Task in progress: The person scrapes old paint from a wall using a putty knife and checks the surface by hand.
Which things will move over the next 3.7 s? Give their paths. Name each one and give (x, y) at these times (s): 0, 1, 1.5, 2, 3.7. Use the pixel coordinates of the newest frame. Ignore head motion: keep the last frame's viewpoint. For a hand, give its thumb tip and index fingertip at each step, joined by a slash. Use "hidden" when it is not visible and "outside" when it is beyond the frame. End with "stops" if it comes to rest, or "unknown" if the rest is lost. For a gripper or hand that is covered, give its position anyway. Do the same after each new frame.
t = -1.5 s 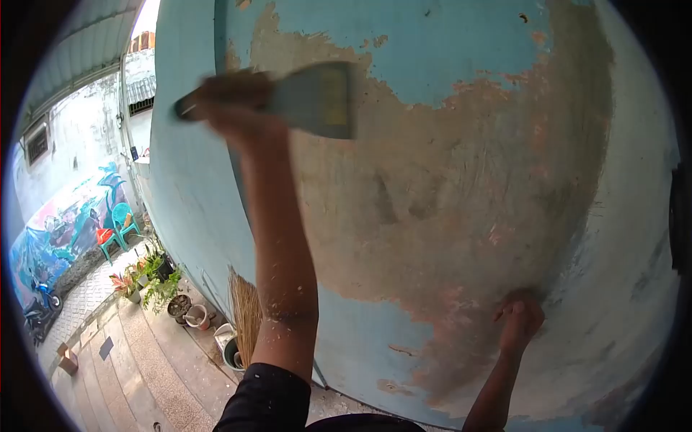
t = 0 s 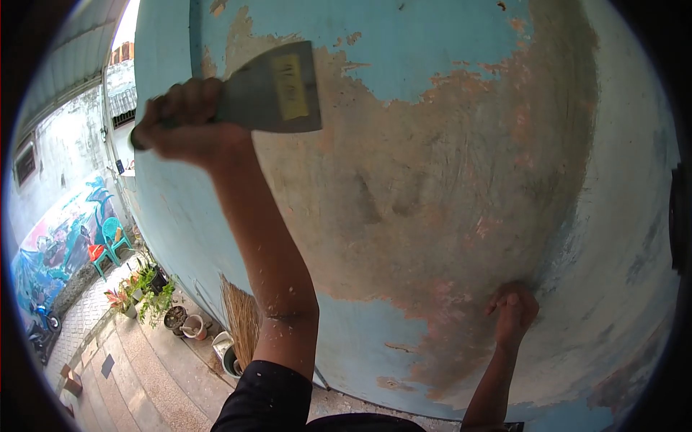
putty knife with black and green handle: (238, 98) (283, 123) (493, 172) (451, 54) (504, 57)
left hand: (149, 106)/(171, 123) (317, 114)/(313, 111) (448, 236)/(473, 191) (337, 342)/(331, 326) (348, 348)/(343, 340)
right hand: (513, 294)/(502, 304) (519, 296)/(511, 265) (601, 180)/(568, 125) unknown

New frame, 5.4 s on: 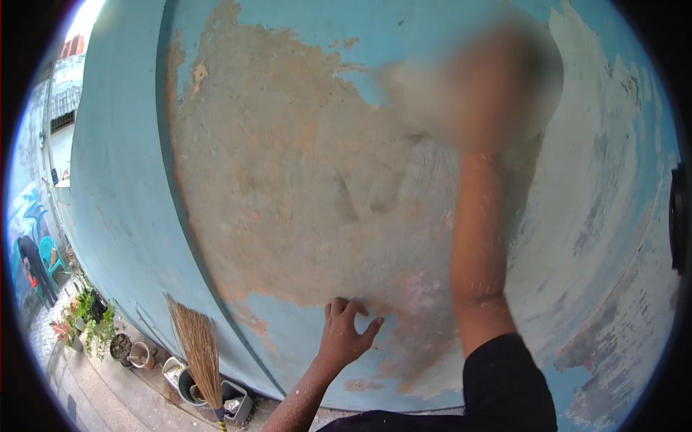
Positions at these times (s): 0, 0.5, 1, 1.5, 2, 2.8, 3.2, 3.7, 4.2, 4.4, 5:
putty knife with black and green handle: (443, 92) (410, 100) (401, 84) (397, 67) (446, 55) (489, 53) (433, 65) (428, 66) (416, 55) (439, 42) (395, 40)
left hand: (377, 325)/(364, 316) (378, 324)/(363, 318) (379, 324)/(363, 318) (378, 322)/(362, 317) (383, 324)/(365, 318) (403, 326)/(389, 320) (389, 334)/(374, 330) (395, 337)/(381, 332) (384, 336)/(370, 332) (379, 332)/(367, 327) (377, 334)/(366, 326)
right hand: (541, 49)/(522, 60) (504, 26)/(487, 73) (482, 11)/(478, 28) outside/(433, 17) outside outside/(539, 15) outside/(515, 13) outside/(477, 14) outside outside outside

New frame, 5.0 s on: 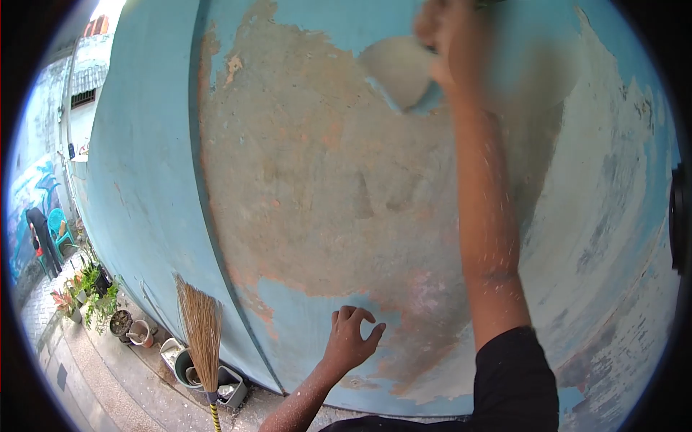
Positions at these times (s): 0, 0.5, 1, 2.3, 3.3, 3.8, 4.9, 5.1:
putty knife with black and green handle: (422, 54) (441, 60) (431, 62) (446, 40) (439, 47) (429, 49) (451, 47) (435, 49)
left hand: (380, 328)/(370, 319) (388, 330)/(378, 323) (388, 334)/(379, 326) (390, 337)/(380, 329) (386, 344)/(375, 336) (370, 342)/(358, 334) (378, 338)/(368, 330) (374, 336)/(363, 327)
right hand: outside/(457, 8) outside/(469, 14) outside/(472, 17) outside outside outside outside outside

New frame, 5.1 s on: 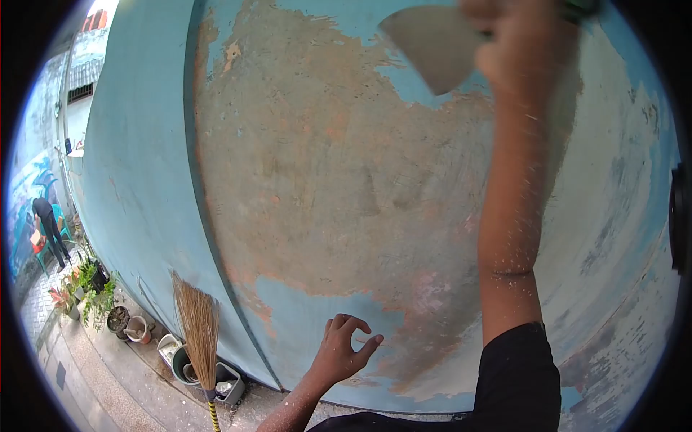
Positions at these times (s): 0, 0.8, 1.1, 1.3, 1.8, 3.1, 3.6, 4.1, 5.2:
putty knife with black and green handle: (467, 35) (468, 60) (470, 63) (500, 47) (470, 47) (350, 404) (356, 388) (415, 93) (273, 23)
left hand: (378, 338)/(366, 330) (388, 317)/(377, 307) (393, 319)/(381, 308) (392, 318)/(381, 307) (392, 320)/(380, 309) (317, 406)/(303, 391) (360, 372)/(347, 364) outside outside/(183, 17)

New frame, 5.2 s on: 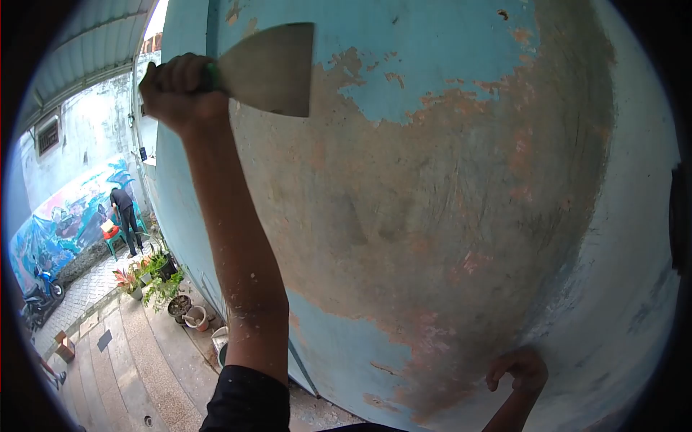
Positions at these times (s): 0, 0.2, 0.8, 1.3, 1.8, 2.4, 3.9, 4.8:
putty knife with black and green handle: (236, 75) (310, 87) (334, 97) (266, 87) (289, 89) (188, 74) (291, 92) (327, 112)
left hand: (150, 68)/(160, 94) (226, 39)/(227, 73) (260, 31)/(258, 61) (191, 37)/(194, 70) (213, 34)/(215, 67) (115, 72)/(122, 98) (224, 26)/(222, 62) (256, 24)/(249, 63)

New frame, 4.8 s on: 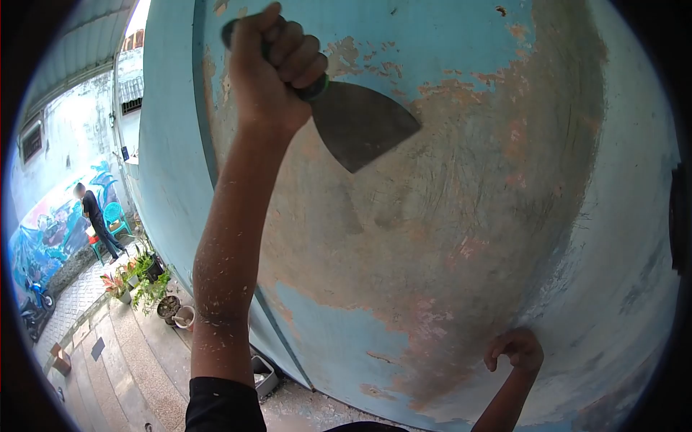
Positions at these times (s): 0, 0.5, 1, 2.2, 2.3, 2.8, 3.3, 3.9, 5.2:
putty knife with black and green handle: (328, 99) (252, 66) (270, 61) (302, 76) (249, 55) (270, 62) (335, 83) (207, 48) (322, 74)
left hand: (257, 9)/(248, 49) (165, 10)/(160, 50) (172, 12)/(172, 50) outside/(222, 36) (164, 11)/(161, 45) (199, 9)/(195, 43) (280, 1)/(263, 35) (121, 31)/(123, 65) outside/(250, 29)

